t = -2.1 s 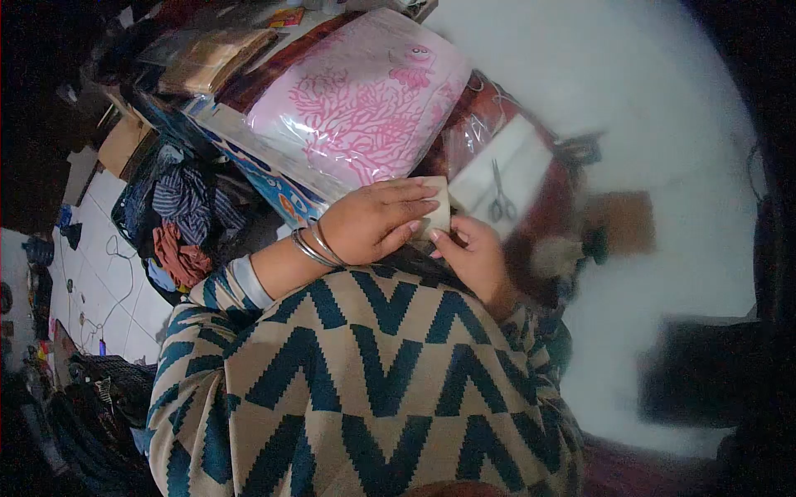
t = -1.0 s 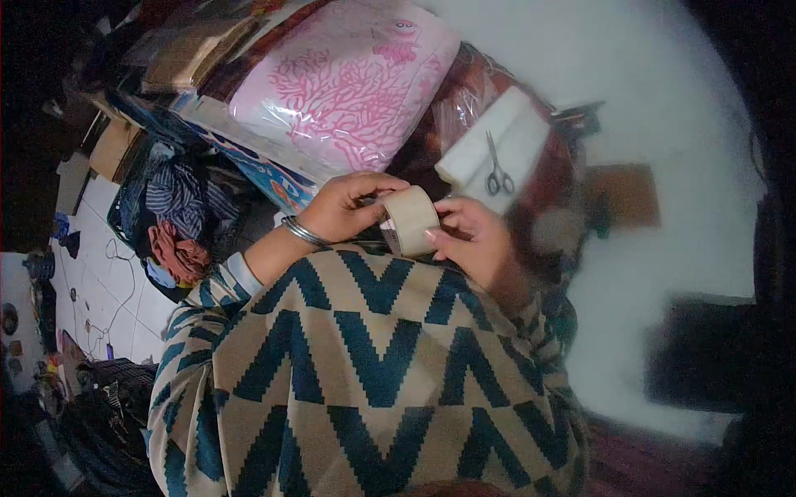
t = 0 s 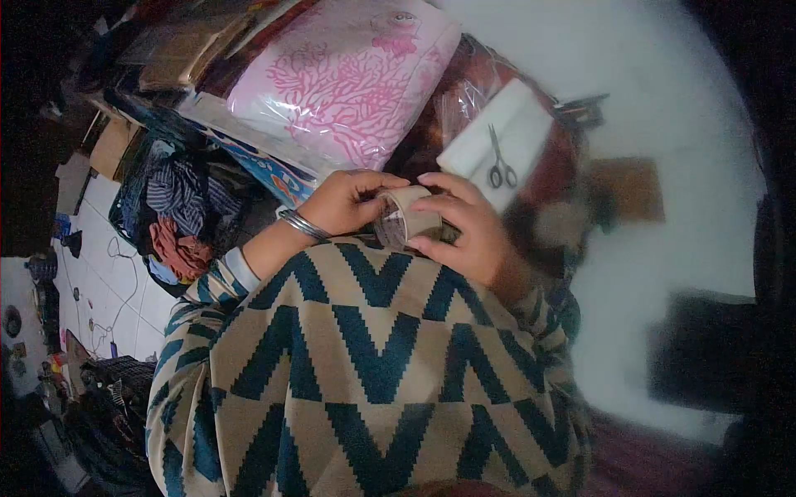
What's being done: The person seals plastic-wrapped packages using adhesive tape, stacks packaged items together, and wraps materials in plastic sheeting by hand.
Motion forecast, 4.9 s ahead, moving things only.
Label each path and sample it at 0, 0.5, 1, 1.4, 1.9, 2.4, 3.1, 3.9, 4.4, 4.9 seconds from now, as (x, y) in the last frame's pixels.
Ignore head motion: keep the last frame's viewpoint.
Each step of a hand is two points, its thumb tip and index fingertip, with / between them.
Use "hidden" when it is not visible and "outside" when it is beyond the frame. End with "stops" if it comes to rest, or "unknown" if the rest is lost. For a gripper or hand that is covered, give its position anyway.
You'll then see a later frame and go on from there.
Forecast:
left hand: (381, 206)/(401, 184) (383, 206)/(396, 191) (379, 207)/(394, 191) (377, 207)/(393, 189) (371, 210)/(387, 191) (375, 211)/(391, 192) (379, 212)/(394, 194) (377, 214)/(397, 194) (378, 213)/(396, 194) (385, 215)/(402, 200)
right hand: (423, 236)/(426, 202) (410, 238)/(405, 208) (410, 237)/(405, 202) (402, 232)/(394, 197) (400, 231)/(391, 197) (401, 231)/(397, 202) (404, 232)/(403, 204) (404, 235)/(404, 208) (403, 236)/(401, 206) (420, 220)/(411, 197)

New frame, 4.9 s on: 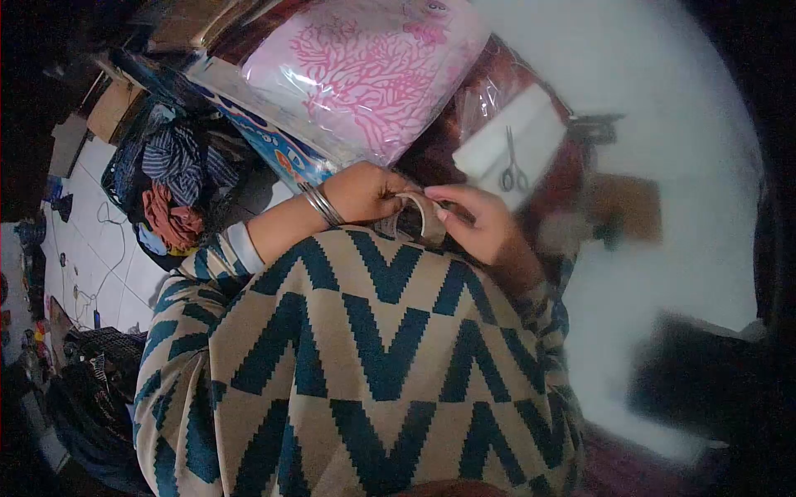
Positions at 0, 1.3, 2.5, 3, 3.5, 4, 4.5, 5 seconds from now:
roll of clear packing tape: (415, 219) (424, 224) (391, 206) (301, 206) (174, 163) (170, 156) (160, 148) (167, 147)
left hand: (403, 205)/(421, 193) (408, 208)/(428, 198) (401, 214)/(410, 189) (301, 187)/(299, 180) (164, 142)/(164, 144) (165, 133)/(170, 141) (157, 120)/(157, 124) (158, 127)/(173, 125)
right hand: (442, 216)/(434, 192) (460, 221)/(455, 202) (417, 214)/(416, 203) (314, 178)/(318, 165) (178, 190)/(189, 169) (151, 153)/(169, 148) (148, 146)/(167, 147) (157, 153)/(169, 144)

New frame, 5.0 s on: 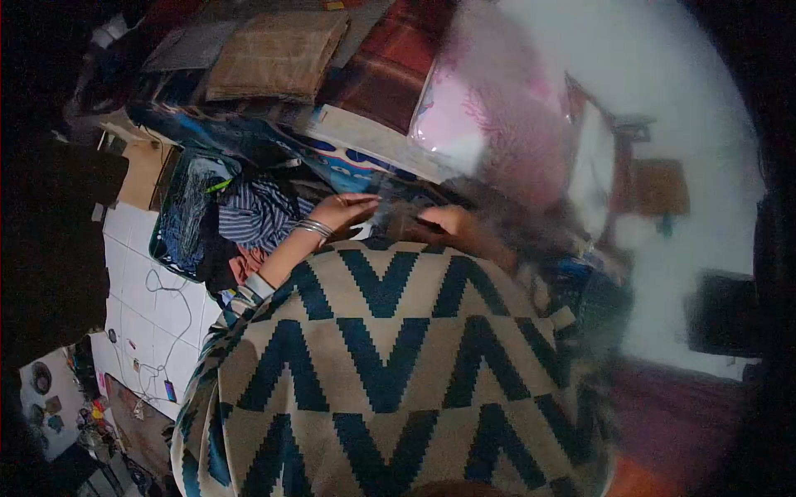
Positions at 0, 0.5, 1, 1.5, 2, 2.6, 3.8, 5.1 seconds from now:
roll of clear packing tape: (403, 222) (413, 224) (411, 224) (410, 226) (402, 227) (425, 233) (452, 211) (531, 223)
left hand: (374, 202)/(376, 197) (372, 181)/(384, 186) (380, 194)/(392, 200) (388, 214)/(394, 214) (379, 214)/(389, 213) (330, 160)/(331, 165) (407, 190)/(401, 147) (398, 137)/(371, 103)
right hand: (418, 233)/(416, 221) (423, 243)/(423, 226) (426, 244)/(424, 231) (421, 249)/(418, 236) (419, 252)/(417, 233) (422, 238)/(432, 237) (450, 223)/(456, 205) (523, 246)/(546, 210)

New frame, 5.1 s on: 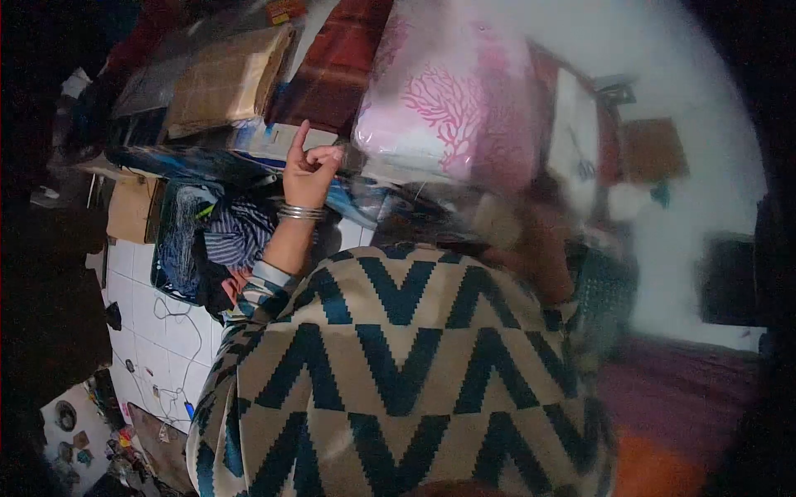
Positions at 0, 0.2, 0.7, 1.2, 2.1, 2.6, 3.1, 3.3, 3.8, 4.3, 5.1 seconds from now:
roll of clear packing tape: (493, 222) (485, 215) (493, 208) (489, 207) (370, 241) (300, 265) (283, 264) (283, 268) (300, 255) (380, 246) (419, 259)
left hand: (337, 154)/(307, 124) (336, 148)/(301, 124) (342, 146)/(306, 125) (339, 143)/(306, 123) (352, 230)/(371, 193) (300, 243)/(322, 207) (284, 239)/(294, 202) (283, 235)/(291, 202) (307, 228)/(317, 190) (390, 209)/(425, 166) (443, 246)/(508, 219)
right hand: (486, 250)/(509, 204) (481, 249)/(500, 202) (484, 239)/(496, 184) (485, 228)/(496, 179) (383, 243)/(383, 233) (358, 144)/(342, 121) (379, 137)/(366, 137) (382, 149)/(365, 144) (388, 174)/(374, 156) (392, 247)/(387, 221) (412, 241)/(413, 221)

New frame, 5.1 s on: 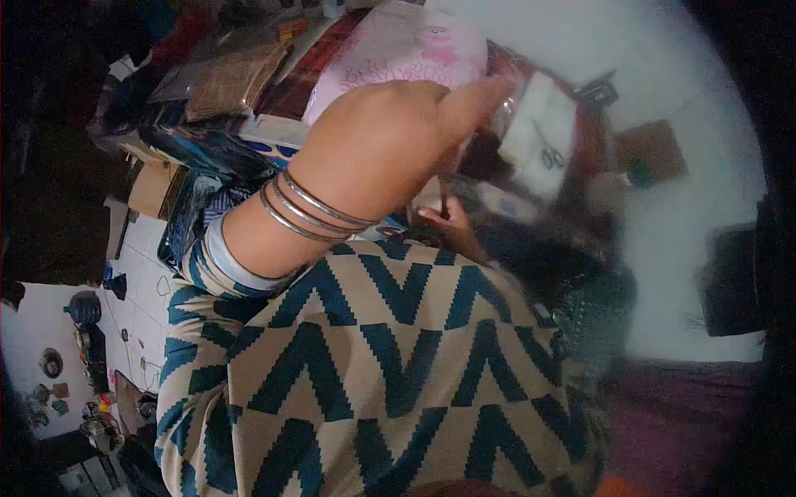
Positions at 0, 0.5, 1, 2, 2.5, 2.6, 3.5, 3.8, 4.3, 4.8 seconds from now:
roll of clear packing tape: (425, 203) (412, 231) (371, 192) (382, 205) (387, 191) (388, 191) (373, 191) (390, 193) (391, 191) (456, 213)
left hand: (446, 132)/(504, 86) (257, 113)/(235, 75) (243, 124)/(230, 106) (271, 127)/(263, 106) (278, 131)/(262, 107) (280, 131)/(261, 107) (271, 133)/(246, 111) (277, 120)/(260, 87) (335, 124)/(353, 85) (338, 123)/(354, 86)
right hand: (421, 208)/(424, 194) (425, 256)/(423, 235) (319, 231)/(346, 185) (326, 235)/(375, 186) (355, 224)/(390, 175) (353, 217)/(387, 170) (367, 225)/(396, 178) (380, 219)/(410, 182) (386, 217)/(410, 167) (446, 251)/(468, 202)

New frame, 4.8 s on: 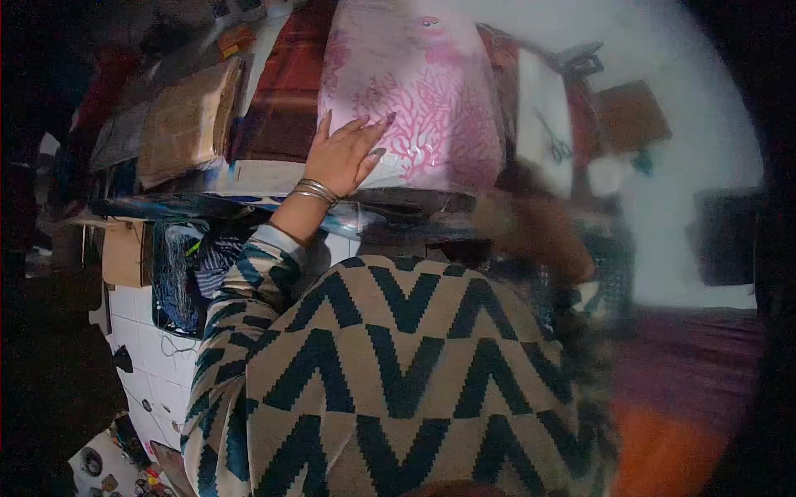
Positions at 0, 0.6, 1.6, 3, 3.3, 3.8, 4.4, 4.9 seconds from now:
roll of clear packing tape: (496, 215) (520, 198) (524, 189) (543, 174) (540, 174) (547, 180) (540, 205) (533, 213)
left hand: (378, 155)/(386, 121) (372, 155)/(376, 118) (399, 160)/(405, 125) (401, 157)/(397, 121) (398, 157)/(399, 121) (489, 139)/(507, 128) (475, 164)/(499, 170) (471, 180)/(497, 192)
right hand: (498, 243)/(501, 205) (512, 214)/(530, 188) (513, 212)/(530, 175) (529, 177)/(539, 168) (526, 178)/(539, 171) (532, 187)/(541, 172) (523, 213)/(540, 201) (513, 225)/(530, 217)

